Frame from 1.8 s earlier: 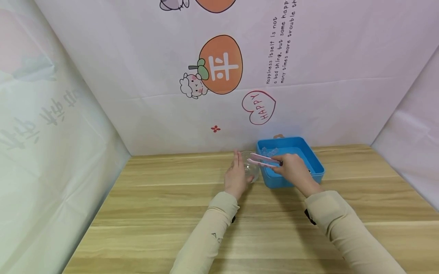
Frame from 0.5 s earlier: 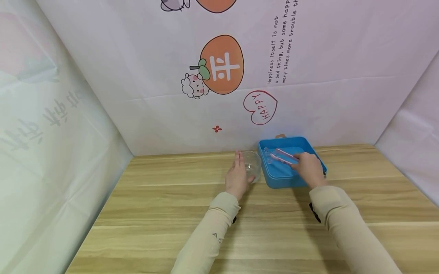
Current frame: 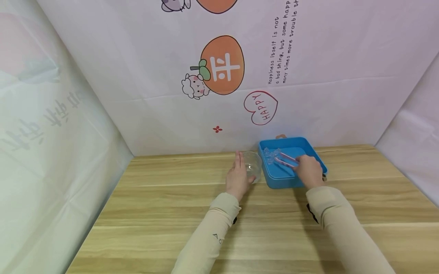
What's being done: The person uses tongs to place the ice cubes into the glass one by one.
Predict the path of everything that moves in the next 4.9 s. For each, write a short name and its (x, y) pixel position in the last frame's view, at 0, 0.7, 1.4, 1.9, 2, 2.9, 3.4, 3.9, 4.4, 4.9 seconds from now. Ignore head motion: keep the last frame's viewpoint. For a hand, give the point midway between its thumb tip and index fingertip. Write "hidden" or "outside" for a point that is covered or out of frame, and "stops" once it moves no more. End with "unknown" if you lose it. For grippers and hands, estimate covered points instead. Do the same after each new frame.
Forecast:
pink and blue tongs: (289, 161) (287, 161) (286, 161) (286, 162) (287, 161) (300, 158) (300, 153) (289, 150) (270, 157) (267, 162)
clear ice cube: hidden (277, 158) (276, 159) (276, 159) (277, 159) (286, 154) (285, 147) (272, 145) (254, 153) (252, 159)
right hand: (298, 164) (297, 164) (295, 164) (296, 164) (297, 164) (308, 162) (310, 157) (299, 154) (281, 159) (277, 164)

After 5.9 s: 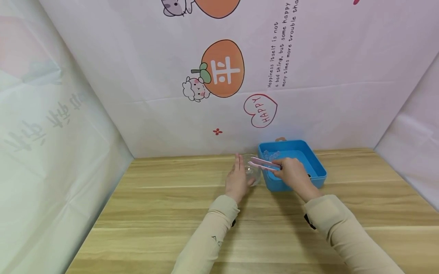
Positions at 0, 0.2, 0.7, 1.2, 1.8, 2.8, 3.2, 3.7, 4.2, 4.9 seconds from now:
pink and blue tongs: (266, 164) (266, 164) (266, 163) (274, 155) (282, 162) (279, 166) (279, 166) (286, 163) (291, 161) (295, 155)
clear ice cube: hidden hidden hidden hidden (269, 163) (269, 164) (269, 163) (274, 159) (278, 156) (279, 148)
right hand: (276, 167) (276, 167) (276, 167) (283, 159) (292, 164) (288, 169) (289, 169) (295, 165) (300, 164) (305, 159)

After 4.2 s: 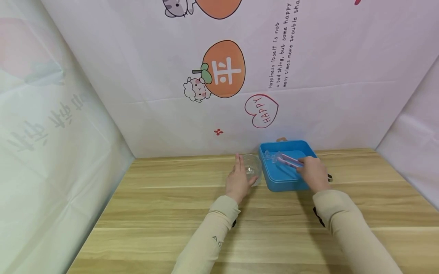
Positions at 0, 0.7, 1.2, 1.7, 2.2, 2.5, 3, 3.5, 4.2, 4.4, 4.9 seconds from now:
pink and blue tongs: (292, 161) (296, 155) (278, 156) (271, 162) (269, 165) (269, 165) (269, 164) (279, 153) (284, 160) (284, 161) (282, 163)
clear ice cube: (279, 157) (280, 149) (261, 151) (254, 158) (254, 161) (253, 163) hidden hidden hidden hidden hidden
right hand: (301, 165) (306, 159) (290, 160) (282, 165) (279, 168) (279, 168) (279, 167) (288, 157) (294, 163) (294, 165) (292, 166)

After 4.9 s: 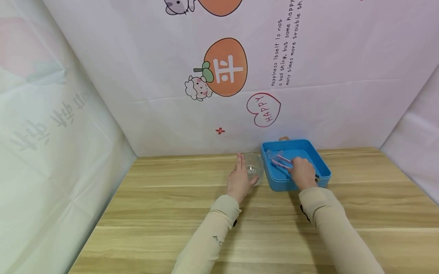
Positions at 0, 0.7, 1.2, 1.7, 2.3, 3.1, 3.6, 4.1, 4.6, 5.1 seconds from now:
pink and blue tongs: (284, 163) (282, 164) (284, 163) (290, 160) (290, 159) (270, 165) (270, 166) (269, 165) (280, 147) (288, 152)
clear ice cube: (274, 159) (273, 160) (274, 160) (279, 156) (275, 153) (255, 162) hidden hidden hidden hidden
right hand: (294, 166) (292, 166) (293, 165) (301, 163) (301, 163) (280, 169) (279, 169) (279, 169) (290, 151) (297, 155)

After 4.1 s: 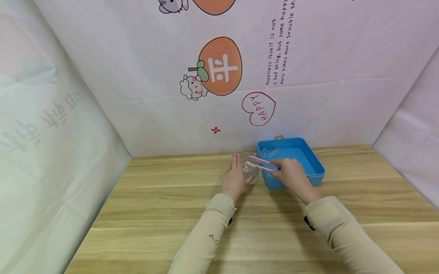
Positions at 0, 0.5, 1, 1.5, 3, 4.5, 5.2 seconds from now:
pink and blue tongs: (264, 164) (275, 146) (283, 150) (279, 159) (280, 160) (280, 155) (268, 161)
clear ice cube: hidden hidden hidden (269, 156) (270, 157) (265, 149) (252, 157)
right hand: (274, 168) (285, 149) (292, 154) (290, 161) (290, 162) (292, 159) (279, 164)

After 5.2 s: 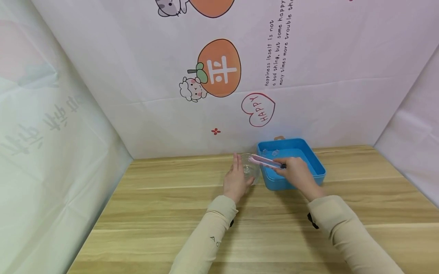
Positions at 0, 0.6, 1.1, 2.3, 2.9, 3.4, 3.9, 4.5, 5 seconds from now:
pink and blue tongs: (268, 162) (267, 163) (267, 163) (284, 153) (280, 157) (279, 157) (278, 158) (279, 158) (287, 157)
right hand: (279, 165) (278, 166) (278, 166) (295, 156) (291, 159) (289, 159) (288, 160) (290, 162) (297, 160)

